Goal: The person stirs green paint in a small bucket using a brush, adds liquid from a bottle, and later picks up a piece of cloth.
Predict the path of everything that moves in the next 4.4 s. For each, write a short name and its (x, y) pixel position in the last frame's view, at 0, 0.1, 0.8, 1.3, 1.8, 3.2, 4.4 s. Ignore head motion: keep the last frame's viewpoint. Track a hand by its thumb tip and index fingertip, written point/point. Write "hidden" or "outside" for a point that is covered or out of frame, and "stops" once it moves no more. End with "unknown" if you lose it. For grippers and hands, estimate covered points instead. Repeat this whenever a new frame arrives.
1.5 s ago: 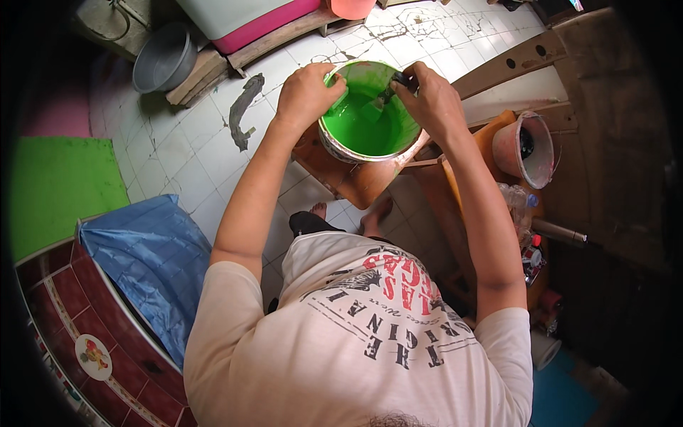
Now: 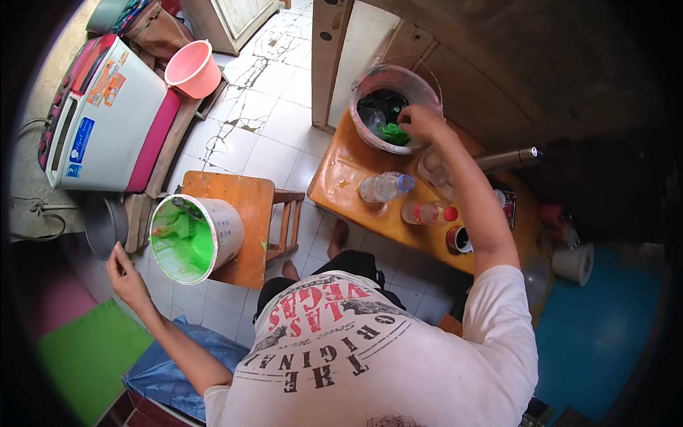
clear plastic bag with green paint: (393, 130) (389, 130) (398, 117) (313, 162) (245, 259) (245, 221) (259, 235)
left hand: (120, 247)/(119, 244) (117, 252)/(117, 249) (136, 244)/(138, 237) (290, 206)/(223, 134) (252, 237)/(255, 226) (237, 215)/(247, 211) (238, 224)/(246, 209)
right hand: (402, 127)/(400, 122) (396, 132)/(395, 125) (422, 106)/(423, 99) (381, 106)/(365, 99) (192, 245)/(202, 228) (215, 226)/(231, 218) (223, 235)/(221, 217)

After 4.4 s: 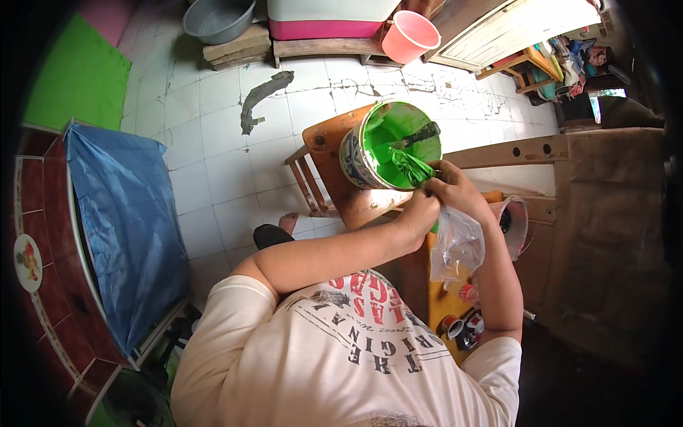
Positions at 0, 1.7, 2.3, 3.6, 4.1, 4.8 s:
clear plastic bag with green paint: (443, 211) (454, 224) (458, 226) stops
right hand: (425, 182)/(425, 168) (420, 173)/(423, 179) (419, 170)/(423, 175) (407, 169)/(414, 166) (403, 164)/(415, 166) (405, 159)/(413, 162)

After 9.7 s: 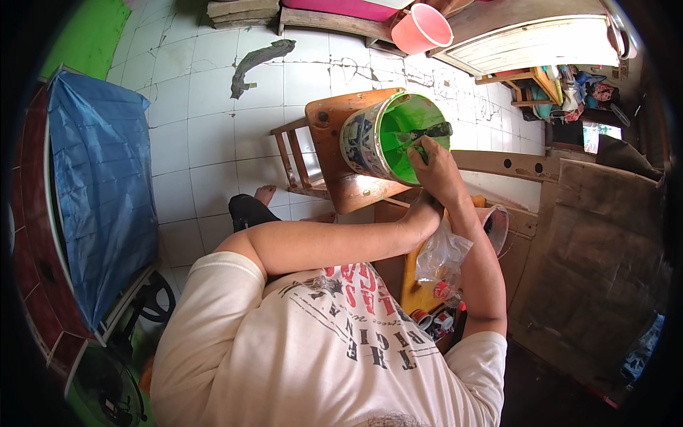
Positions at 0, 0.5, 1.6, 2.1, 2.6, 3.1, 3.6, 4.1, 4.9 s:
white bucket of green paint: (395, 138) (395, 138) (395, 138) (395, 138) (395, 138) (395, 138) (394, 133) (395, 141) (407, 180)
black-handled paint scraper: (425, 132) (425, 132) (425, 132) (425, 132) (425, 132) (425, 132) (425, 132) (426, 142) (392, 195)
clear plastic bag with green paint: (442, 235) (443, 235) (422, 225) (487, 236) (487, 244) (470, 236) (475, 243) (483, 254) (483, 254)
left hand: (448, 192)/(448, 189) (448, 193)/(446, 189) (430, 208)/(432, 206) (482, 235)/(473, 213) (423, 220)/(421, 220) (392, 214)/(389, 214) (396, 102)/(369, 71) (394, 108)/(386, 95) (414, 145)/(419, 131)
right hand: (412, 149)/(416, 148) (409, 156)/(417, 150) (434, 168)/(437, 155) (538, 237)/(542, 231) (517, 241)/(520, 241) (477, 239)/(484, 236) (487, 189)/(497, 178) (437, 142)/(444, 134) (390, 203)/(396, 201)

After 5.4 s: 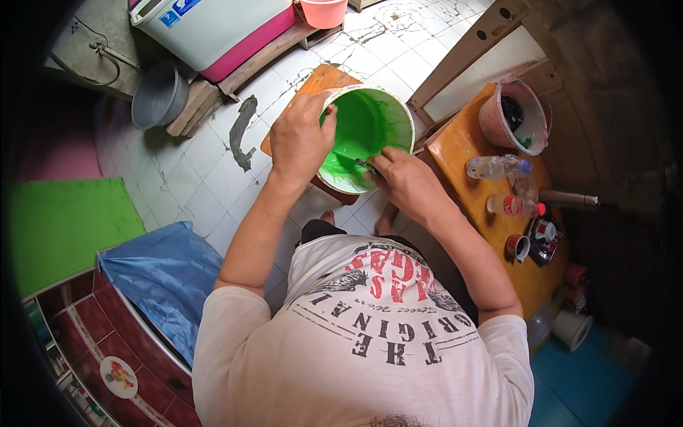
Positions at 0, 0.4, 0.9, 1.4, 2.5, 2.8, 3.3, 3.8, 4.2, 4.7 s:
black-handled paint scraper: (366, 165) (371, 164) (376, 159) (371, 156) (356, 173) (386, 154) (372, 164) (358, 172) (387, 156) (383, 152)
left hand: (333, 110)/(328, 97) (332, 109)/(329, 97) (336, 113)/(333, 99) (339, 115)/(337, 100) (337, 114)/(335, 97) (335, 112)/(332, 97) (336, 117)/(330, 101) (339, 121)/(337, 106) (341, 122)/(339, 105) (344, 121)/(342, 104)
right hand: (372, 176)/(379, 167) (374, 172)/(383, 164) (379, 169)/(388, 162) (375, 170)/(384, 164) (362, 182)/(370, 175) (385, 162)/(395, 157) (376, 175)/(385, 173) (360, 180)/(369, 176) (392, 163)/(399, 160) (401, 169)/(393, 156)

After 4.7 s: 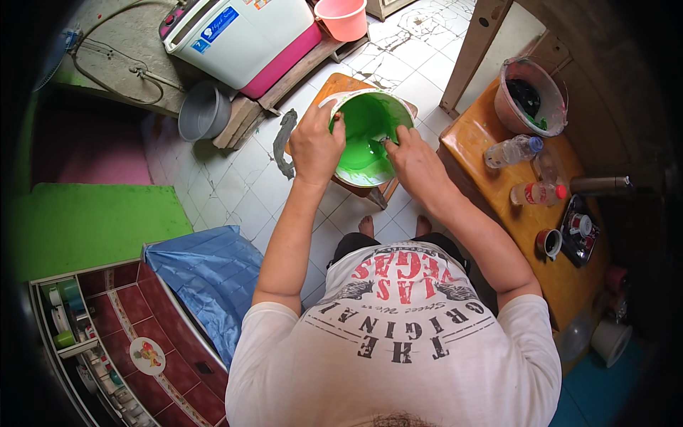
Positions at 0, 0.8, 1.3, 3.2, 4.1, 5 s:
black-handled paint scraper: (383, 142) (386, 149) (385, 131) (368, 120) (374, 160) (393, 131)
right hand: (400, 157)/(393, 145) (401, 154)/(402, 149) (392, 139)/(396, 131) (373, 139)/(374, 122) (369, 163)/(381, 163) (401, 135)/(391, 122)

